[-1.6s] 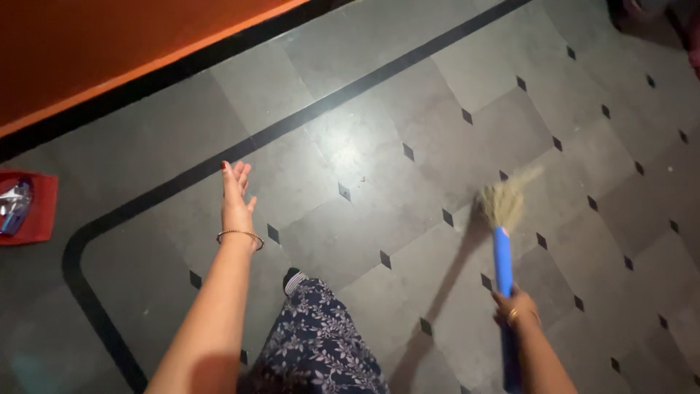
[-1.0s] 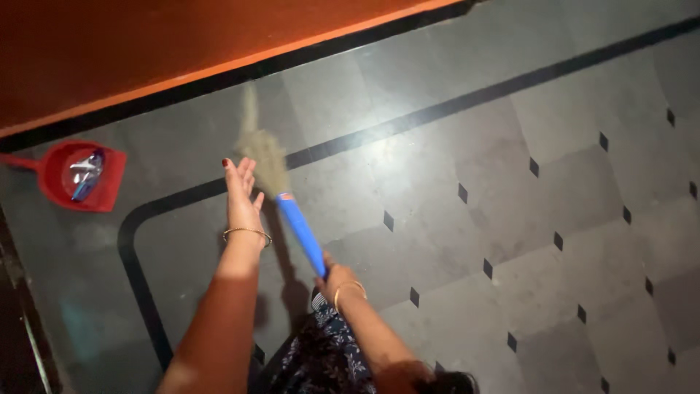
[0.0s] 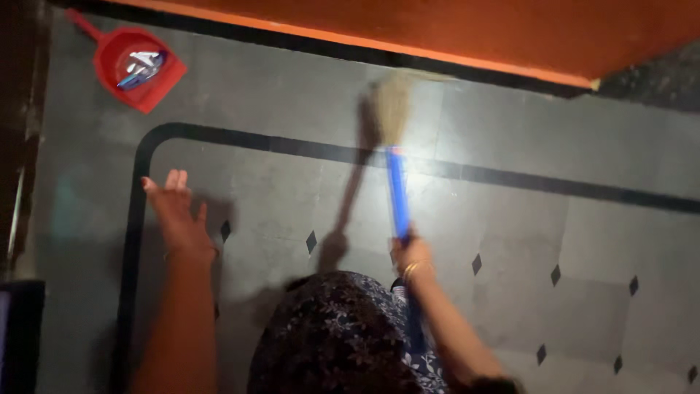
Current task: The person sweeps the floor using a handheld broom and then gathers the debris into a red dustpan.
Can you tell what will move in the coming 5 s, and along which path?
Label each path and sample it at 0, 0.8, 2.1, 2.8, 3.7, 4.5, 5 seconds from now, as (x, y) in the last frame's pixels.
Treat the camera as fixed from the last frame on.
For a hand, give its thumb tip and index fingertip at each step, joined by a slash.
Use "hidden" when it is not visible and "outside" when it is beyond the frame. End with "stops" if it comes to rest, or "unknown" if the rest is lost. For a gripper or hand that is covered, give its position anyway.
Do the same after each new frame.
grass broom with blue handle: (397, 184) (418, 205) (442, 245) (469, 355) outside (408, 261) outside
left hand: (141, 185)/(174, 172) (142, 377)/(163, 333) outside outside outside outside outside
right hand: (397, 240)/(412, 224) (452, 265)/(456, 238) (509, 251)/(492, 227) (544, 335)/(512, 315) (545, 362)/(510, 353) (449, 270)/(431, 246) outside

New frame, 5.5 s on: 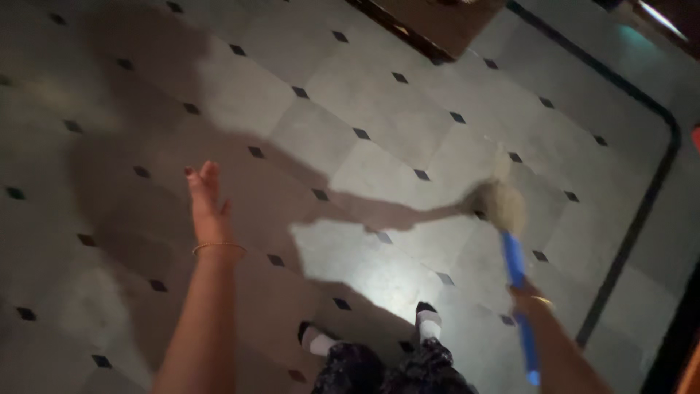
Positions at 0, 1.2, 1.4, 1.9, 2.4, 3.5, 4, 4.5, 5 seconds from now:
grass broom with blue handle: (513, 254) (371, 165) (441, 206) (348, 164) (306, 208) (135, 103) (362, 186) (151, 103) (199, 91)
left hand: (189, 170)/(211, 160) (114, 159)/(134, 151) (162, 126)/(179, 123) (168, 87)/(184, 88) (111, 80)/(135, 85) outside outside/(27, 46) outside/(26, 31) (50, 8)/(87, 24)
right hand: (500, 285)/(510, 267) (380, 204)/(390, 192) (441, 245)/(456, 236) (363, 232)/(367, 205) (328, 272)/(337, 254) (158, 150)/(163, 125) (348, 204)/(358, 208) (165, 163)/(180, 140) (204, 136)/(217, 122)

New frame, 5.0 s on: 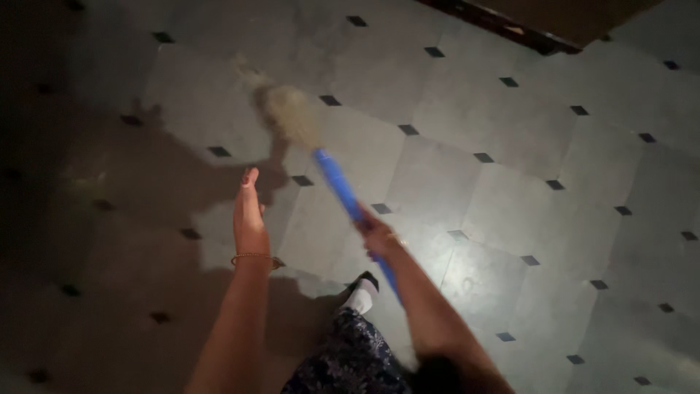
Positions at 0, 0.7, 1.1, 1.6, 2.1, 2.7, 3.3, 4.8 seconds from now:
grass broom with blue handle: (334, 177) (562, 228) (248, 195) (435, 257) (172, 163) (202, 114) (358, 145) (474, 175)
left hand: (242, 179)/(253, 168) (304, 109)/(312, 106) (264, 112)/(280, 110) (118, 93)/(158, 98) (14, 84)/(80, 89) outside/(40, 55) outside outside
right hand: (358, 227)/(359, 205) (528, 276)/(553, 258) (292, 274)/(296, 257) (419, 307)/(431, 289) (205, 234)/(211, 204) (215, 162)/(233, 148) (339, 215)/(358, 186) (441, 199)/(463, 193)

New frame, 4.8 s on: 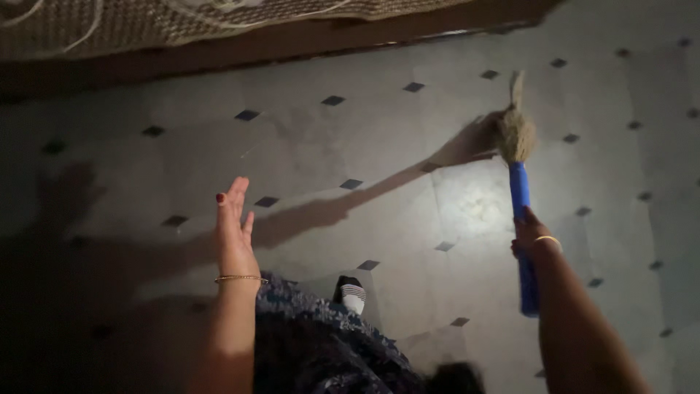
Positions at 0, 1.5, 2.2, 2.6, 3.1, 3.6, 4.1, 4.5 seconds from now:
grass broom with blue handle: (520, 188) (355, 283) (551, 368) outside (488, 232) outside outside (512, 250)
left hand: (218, 198)/(241, 177) (445, 138)/(439, 142) (581, 201)/(553, 201) (604, 220)/(570, 220) (628, 187)/(589, 194) (634, 209)/(602, 210) (593, 226)/(578, 226) (622, 231)/(591, 234)
right hand: (505, 225)/(516, 206) (358, 362)/(363, 340) outside outside (449, 224)/(459, 239) outside (360, 378)/(360, 393) (463, 250)/(488, 262)

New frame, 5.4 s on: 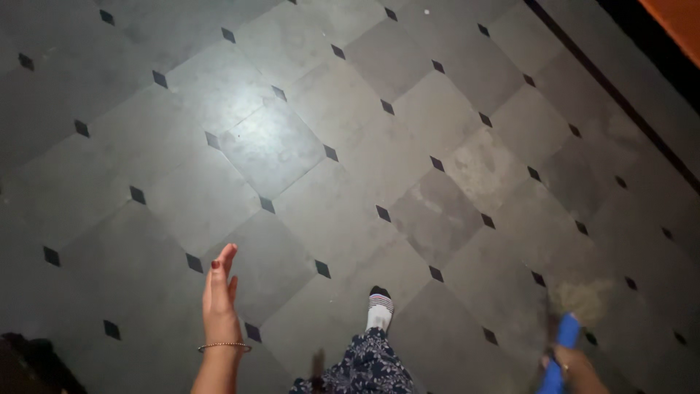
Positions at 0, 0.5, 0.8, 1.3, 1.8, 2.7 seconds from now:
grass broom with blue handle: (567, 334) (403, 160) (273, 177) (462, 147) (533, 209) (192, 125)
left hand: (213, 262)/(230, 245) (224, 251)/(237, 239) (219, 242)/(232, 232) (257, 173)/(267, 170) (241, 154)/(254, 156) (88, 95)/(115, 105)
right hand: (546, 335)/(544, 347) (406, 205)/(417, 179) (310, 218)/(302, 188) (471, 210)/(480, 193) (511, 227)/(515, 232) (232, 163)/(241, 145)

